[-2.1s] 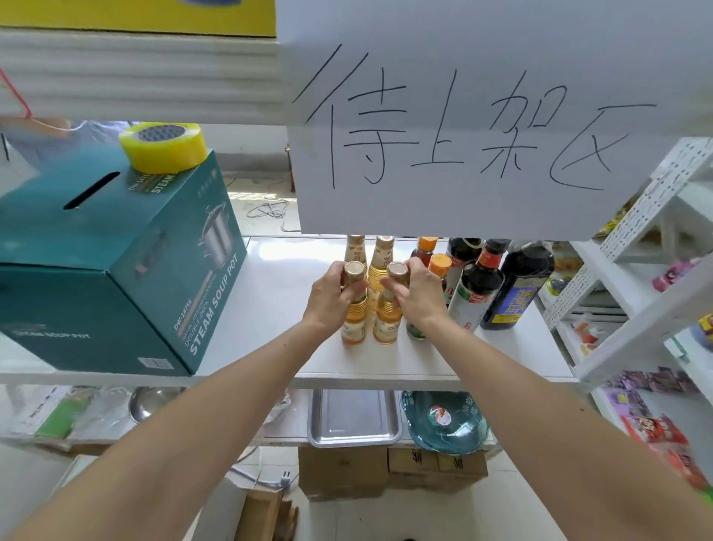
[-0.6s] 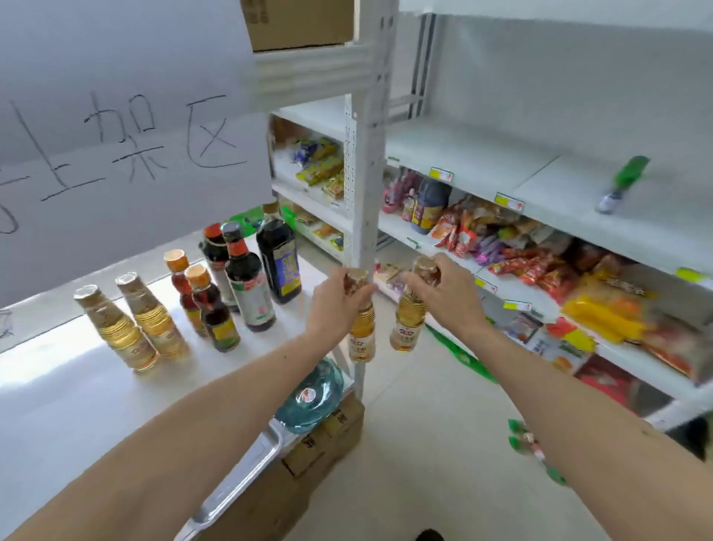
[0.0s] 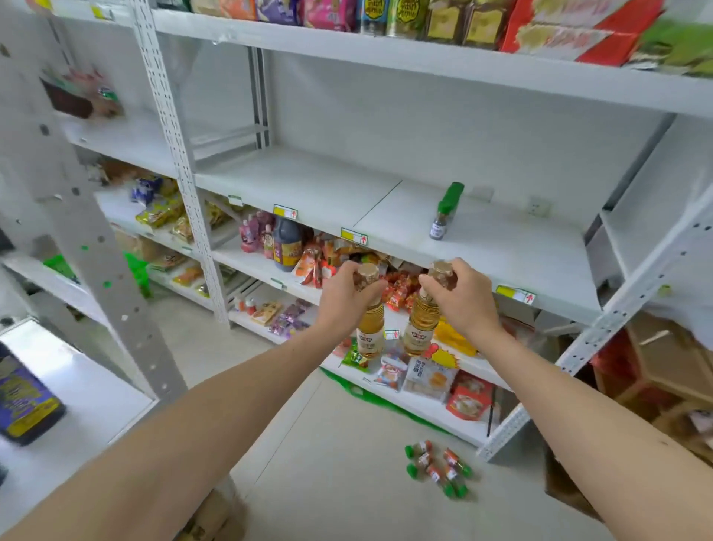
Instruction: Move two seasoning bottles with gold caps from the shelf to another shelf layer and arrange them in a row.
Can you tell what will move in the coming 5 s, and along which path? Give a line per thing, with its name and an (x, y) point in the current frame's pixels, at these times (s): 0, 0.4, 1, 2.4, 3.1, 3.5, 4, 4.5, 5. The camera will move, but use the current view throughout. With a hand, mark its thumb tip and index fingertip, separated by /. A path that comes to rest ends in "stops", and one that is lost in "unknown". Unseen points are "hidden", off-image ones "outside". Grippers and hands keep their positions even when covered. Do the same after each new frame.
gold-capped bottle of yellow seasoning: (371, 317) (432, 248) (474, 188) (477, 187) (474, 184) (474, 185) (474, 185) (477, 182) (482, 174)
gold-capped bottle of yellow seasoning: (424, 313) (469, 270) (503, 231) (483, 226) (476, 222) (474, 222) stops
left hand: (384, 280)/(368, 276) (446, 225)/(431, 221) (491, 173)/(481, 171) (491, 178)/(487, 175) (491, 172)/(492, 170) (489, 168)/(491, 169) (488, 169)/(490, 171) (486, 165)/(488, 171) (463, 159)/(464, 161)
right hand: (423, 274)/(441, 286) (476, 224)/(492, 235) (508, 189)/(519, 196) (485, 184)/(495, 189) (480, 177)/(487, 182) (479, 177)/(486, 182) (478, 177)/(486, 179) (474, 177)/(487, 181) (490, 165)/(496, 165)

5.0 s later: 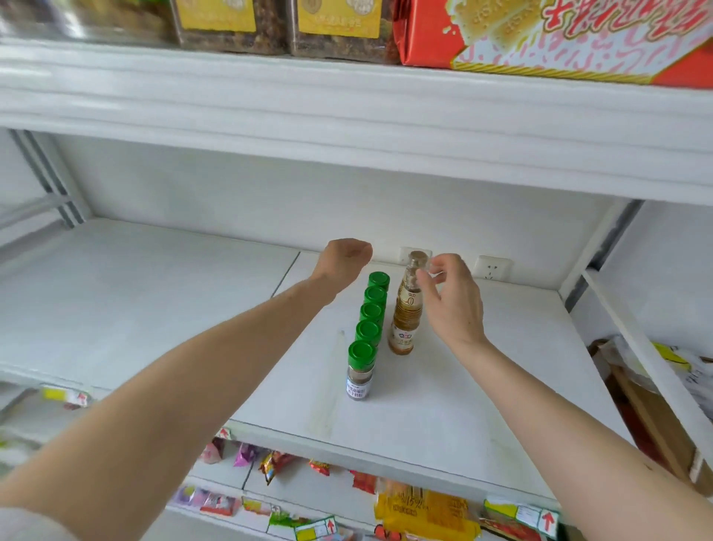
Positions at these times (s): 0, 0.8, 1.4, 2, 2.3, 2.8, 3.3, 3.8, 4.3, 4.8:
left hand: (371, 250)/(374, 251) outside unknown
right hand: (422, 269)/(432, 263) outside unknown

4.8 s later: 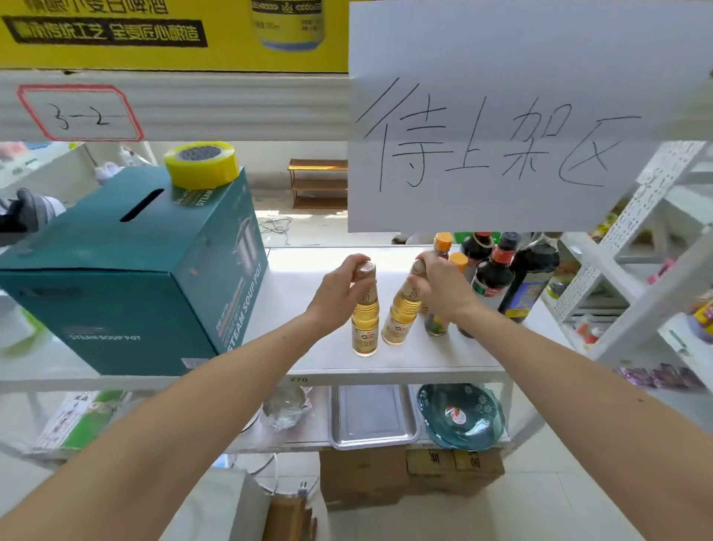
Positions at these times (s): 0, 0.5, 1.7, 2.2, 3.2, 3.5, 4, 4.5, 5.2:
gold-capped bottle of yellow seasoning: (365, 313) (509, 365) outside outside outside outside outside outside outside
gold-capped bottle of yellow seasoning: (404, 307) (575, 381) outside outside outside outside outside outside outside
left hand: (368, 277)/(368, 262) (536, 331)/(539, 312) outside outside outside outside outside outside outside
right hand: (412, 275)/(417, 272) (608, 348)/(621, 353) outside outside outside outside outside outside outside

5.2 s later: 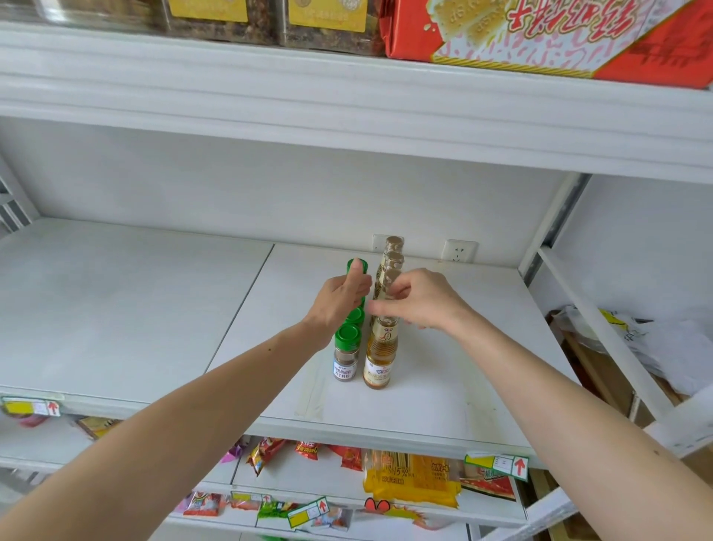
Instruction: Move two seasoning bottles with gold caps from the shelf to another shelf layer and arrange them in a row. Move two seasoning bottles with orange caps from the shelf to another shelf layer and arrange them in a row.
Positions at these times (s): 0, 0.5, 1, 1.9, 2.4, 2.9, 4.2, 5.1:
left hand: (361, 261)/(371, 280) (357, 266)/(368, 284) (358, 265)/(366, 283) (361, 264)/(370, 279) (328, 279)/(333, 288) (147, 473)/(144, 450) unknown
right hand: (365, 305)/(391, 305) (377, 313)/(396, 311) (379, 311)/(396, 312) (374, 316)/(395, 313) (344, 270)/(347, 252) (158, 463)/(153, 429) unknown

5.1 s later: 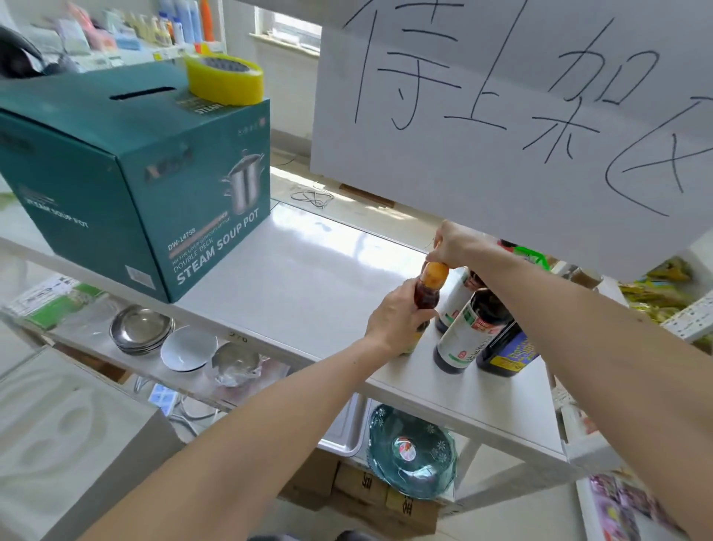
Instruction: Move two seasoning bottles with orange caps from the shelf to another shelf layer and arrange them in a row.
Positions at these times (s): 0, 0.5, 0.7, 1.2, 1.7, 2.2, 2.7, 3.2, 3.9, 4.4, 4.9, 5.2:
orange-capped dark sauce bottle: (423, 305) (355, 325) (363, 340) outside outside hidden hidden hidden hidden hidden hidden hidden
orange-capped reddish sauce bottle: (410, 300) (392, 310) (403, 330) outside hidden hidden hidden hidden hidden hidden hidden hidden
left hand: (432, 307)/(421, 290) (368, 319)/(367, 295) (374, 338)/(376, 319) outside unknown
right hand: (426, 255)/(441, 242) (406, 275)/(418, 273) (425, 296)/(435, 294) outside unknown

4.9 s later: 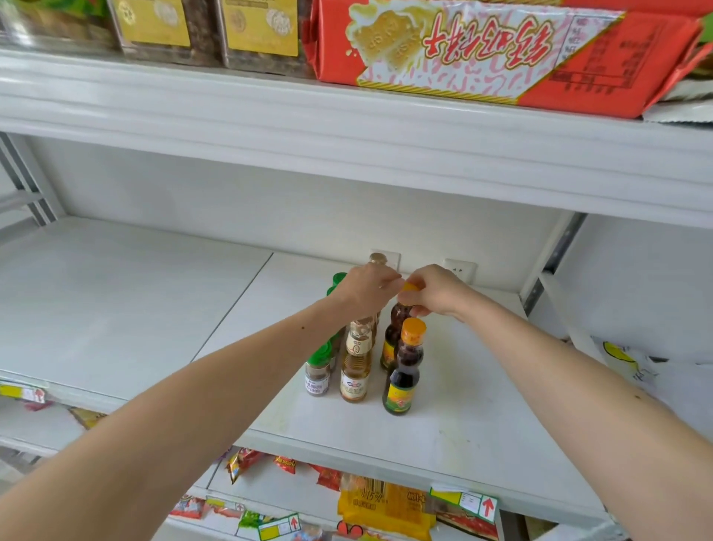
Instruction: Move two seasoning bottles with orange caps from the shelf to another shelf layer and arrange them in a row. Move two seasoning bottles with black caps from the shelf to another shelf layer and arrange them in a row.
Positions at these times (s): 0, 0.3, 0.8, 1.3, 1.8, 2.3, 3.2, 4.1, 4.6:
orange-capped dark sauce bottle: (404, 368) (404, 368) (404, 368) (400, 364) (395, 362) (395, 362) (393, 365) (396, 411) hidden
left hand: (397, 279)/(389, 296) (402, 278)/(391, 297) (400, 274)/(397, 266) (397, 275)/(394, 265) (399, 275)/(396, 267) (394, 270)/(394, 262) (396, 275)/(395, 267) (204, 408)/(202, 381) unknown
right hand: (398, 297)/(404, 297) (400, 296)/(403, 294) (405, 291)/(420, 296) (396, 328)/(409, 324) (391, 317)/(407, 318) (386, 316)/(414, 318) (391, 333)/(401, 313) (223, 416)/(218, 395) unknown

